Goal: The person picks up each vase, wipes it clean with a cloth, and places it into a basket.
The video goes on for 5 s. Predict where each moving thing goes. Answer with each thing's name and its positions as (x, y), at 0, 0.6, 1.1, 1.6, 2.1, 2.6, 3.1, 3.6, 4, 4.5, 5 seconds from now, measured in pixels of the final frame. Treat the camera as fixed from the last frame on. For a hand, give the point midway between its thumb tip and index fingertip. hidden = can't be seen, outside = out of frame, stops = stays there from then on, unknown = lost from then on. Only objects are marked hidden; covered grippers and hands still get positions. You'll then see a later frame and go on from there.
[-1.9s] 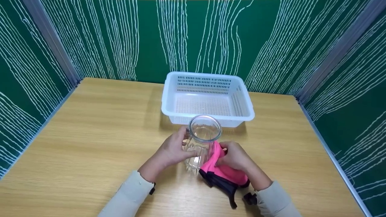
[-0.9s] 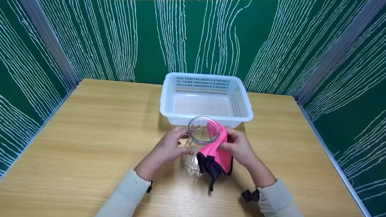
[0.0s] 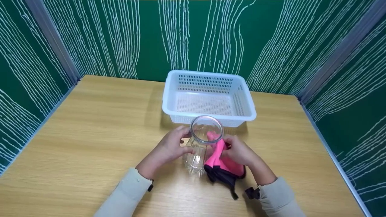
pink and black cloth: (223, 165) (223, 172) (221, 164) (217, 159) (216, 160) (221, 169) (225, 175) (224, 174) (219, 164) (215, 161) (217, 167)
right hand: (225, 149) (223, 152) (224, 148) (225, 140) (223, 143) (224, 153) (224, 157) (224, 155) (223, 147) (221, 142) (220, 150)

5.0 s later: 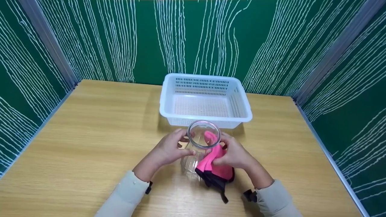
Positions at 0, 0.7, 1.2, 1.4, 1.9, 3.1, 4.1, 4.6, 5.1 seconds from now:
pink and black cloth: (215, 168) (220, 176) (212, 163) (210, 162) (211, 165) (215, 172) (212, 165) (219, 176) (217, 171)
right hand: (217, 151) (217, 158) (218, 145) (218, 143) (217, 148) (219, 153) (216, 148) (216, 155) (216, 152)

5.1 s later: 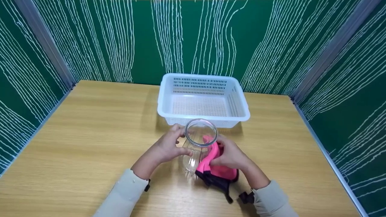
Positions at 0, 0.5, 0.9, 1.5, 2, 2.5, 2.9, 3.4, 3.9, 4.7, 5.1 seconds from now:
pink and black cloth: (215, 170) (211, 160) (209, 158) (210, 158) (216, 167) (217, 171) (216, 167) (209, 158) (210, 157) (218, 169) (219, 172)
right hand: (214, 151) (214, 145) (213, 142) (213, 142) (214, 150) (214, 155) (215, 149) (214, 141) (214, 140) (215, 151) (214, 153)

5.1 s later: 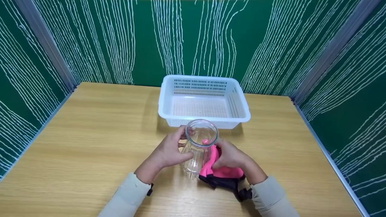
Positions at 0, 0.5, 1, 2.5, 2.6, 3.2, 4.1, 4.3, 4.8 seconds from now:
pink and black cloth: (220, 173) (217, 168) (213, 159) (214, 168) (212, 166) (209, 158) (210, 162) (211, 164) (214, 171)
right hand: (215, 154) (217, 150) (216, 142) (214, 150) (213, 147) (215, 139) (212, 144) (212, 145) (211, 151)

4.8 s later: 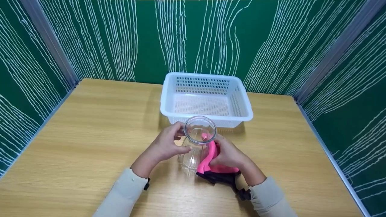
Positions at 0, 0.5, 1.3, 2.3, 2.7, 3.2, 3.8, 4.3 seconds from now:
pink and black cloth: (215, 169) (217, 171) (209, 155) (217, 172) (217, 171) (210, 161) (208, 156) (209, 156)
right hand: (213, 150) (214, 152) (214, 137) (213, 153) (214, 152) (213, 144) (213, 138) (214, 136)

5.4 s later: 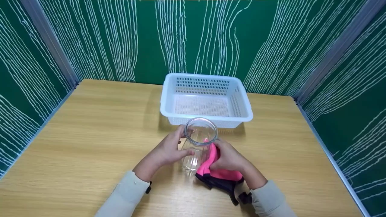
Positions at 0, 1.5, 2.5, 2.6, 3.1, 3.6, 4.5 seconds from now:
pink and black cloth: (217, 173) (208, 155) (214, 170) (215, 171) (213, 162) (211, 156) (214, 167)
right hand: (214, 153) (215, 140) (212, 148) (212, 150) (216, 146) (215, 137) (213, 150)

